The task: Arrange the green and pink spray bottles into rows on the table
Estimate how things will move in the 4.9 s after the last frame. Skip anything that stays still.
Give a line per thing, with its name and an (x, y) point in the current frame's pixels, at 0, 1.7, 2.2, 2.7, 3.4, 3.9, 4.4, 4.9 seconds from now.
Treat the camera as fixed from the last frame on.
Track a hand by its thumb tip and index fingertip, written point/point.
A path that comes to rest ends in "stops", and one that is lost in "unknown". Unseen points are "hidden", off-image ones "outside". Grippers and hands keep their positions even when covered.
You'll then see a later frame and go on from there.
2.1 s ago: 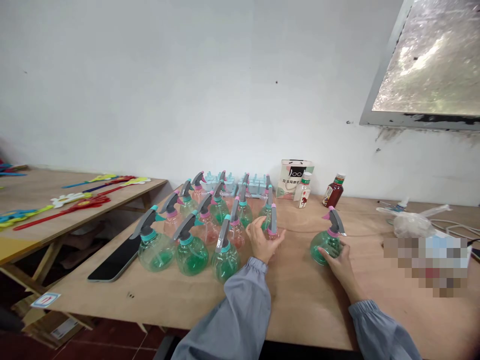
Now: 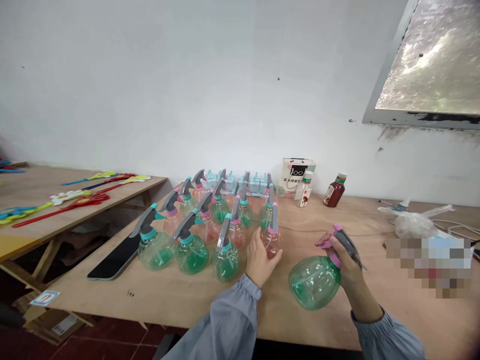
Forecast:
green spray bottle with pink collar: (318, 278) (352, 264) (363, 256) (352, 217) stops
pink spray bottle: (271, 239) (272, 238) (274, 239) (274, 240) (285, 250) (298, 252) (297, 261) (299, 254)
green spray bottle with teal collar: (267, 211) (267, 211) (267, 211) (267, 211) (267, 211) (271, 211) (275, 226) (277, 225)
left hand: (277, 249)/(260, 227) (277, 252)/(263, 230) (278, 254)/(265, 230) (278, 255)/(266, 231) (293, 266)/(277, 244) (279, 217)/(261, 204) (280, 234)/(265, 220) (281, 235)/(268, 219)
right hand: (330, 236)/(321, 239) (345, 232)/(350, 228) (357, 249)/(374, 248) (351, 205)/(369, 209) (275, 239)/(280, 215) (303, 224)/(297, 216) (312, 226)/(302, 224) (315, 225)/(311, 225)

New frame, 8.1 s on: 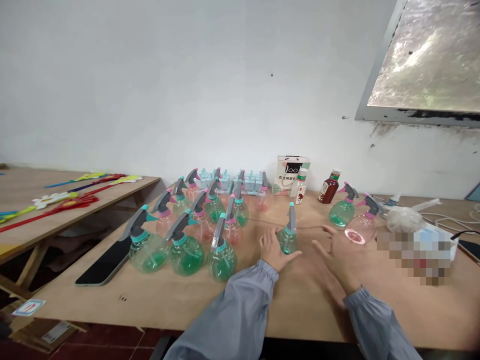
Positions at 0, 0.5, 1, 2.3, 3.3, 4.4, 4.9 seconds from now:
green spray bottle with teal collar: (288, 237) (305, 252) (307, 254) (304, 272) (298, 269) hidden hidden
pink spray bottle: (261, 199) (261, 199) (264, 197) (264, 225) stops
left hand: (300, 252)/(279, 228) (279, 213)/(272, 206) (273, 197)/(271, 193) (271, 233)/(273, 222) stops
right hand: (314, 240)/(324, 226) (300, 232)/(300, 220) (301, 232)/(299, 221) (311, 228)/(305, 227) (306, 228)/(301, 223) unknown

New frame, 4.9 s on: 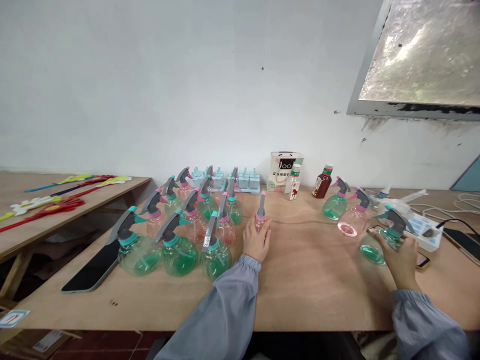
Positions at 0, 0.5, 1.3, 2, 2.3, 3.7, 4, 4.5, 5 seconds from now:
pink spray bottle: (259, 221) (263, 223) (284, 247) (277, 257) (275, 253) (303, 242) (309, 232) (317, 203) (315, 205)
green spray bottle with teal collar: (216, 257) (216, 257) (216, 257) (232, 255) (233, 255) (233, 255) (233, 256) (233, 255) (244, 256)
left hand: (267, 231)/(269, 220) (270, 234)/(273, 222) (226, 256)/(202, 253) (240, 253)/(230, 238) (240, 253)/(231, 239) (240, 254)/(231, 241) (240, 255)/(231, 240) (240, 255)/(231, 240) (247, 261)/(240, 239)

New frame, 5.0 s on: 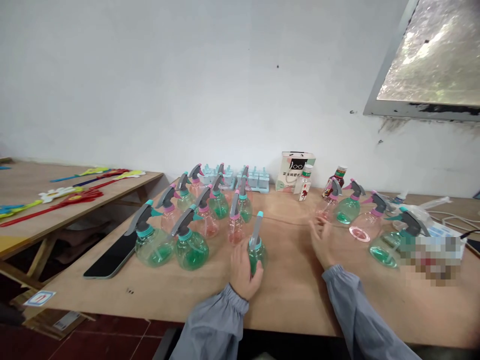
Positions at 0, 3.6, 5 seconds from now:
green spray bottle with teal collar: (255, 255) hidden (348, 225)
pink spray bottle: (236, 228) (243, 228) (285, 254)
left hand: (257, 260)/(252, 237) (250, 236)/(238, 218) (251, 220)/(235, 208)

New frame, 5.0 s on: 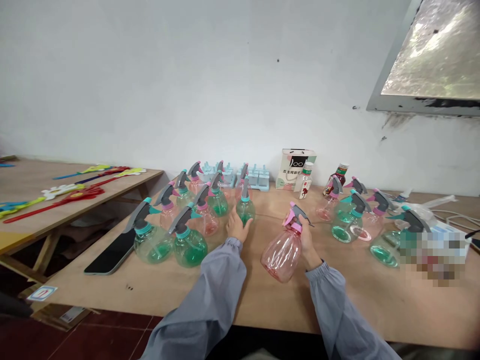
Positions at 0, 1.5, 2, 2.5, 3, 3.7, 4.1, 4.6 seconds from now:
pink spray bottle: (283, 252) (344, 261) (376, 249) stops
green spray bottle with teal collar: (245, 210) (251, 218) (252, 218) (266, 230) (270, 238) (278, 253) stops
pink spray bottle: (241, 184) (241, 184) (241, 184) (241, 184) (247, 195) (251, 214) stops
left hand: (250, 218)/(235, 206) (254, 230)/(240, 213) (255, 230)/(241, 213) (272, 245)/(259, 222) (254, 203)/(244, 194) (254, 218)/(244, 208) stops
right hand: (298, 214)/(289, 219) (371, 238)/(367, 238) (383, 224)/(394, 229) (297, 230)/(302, 216) unknown

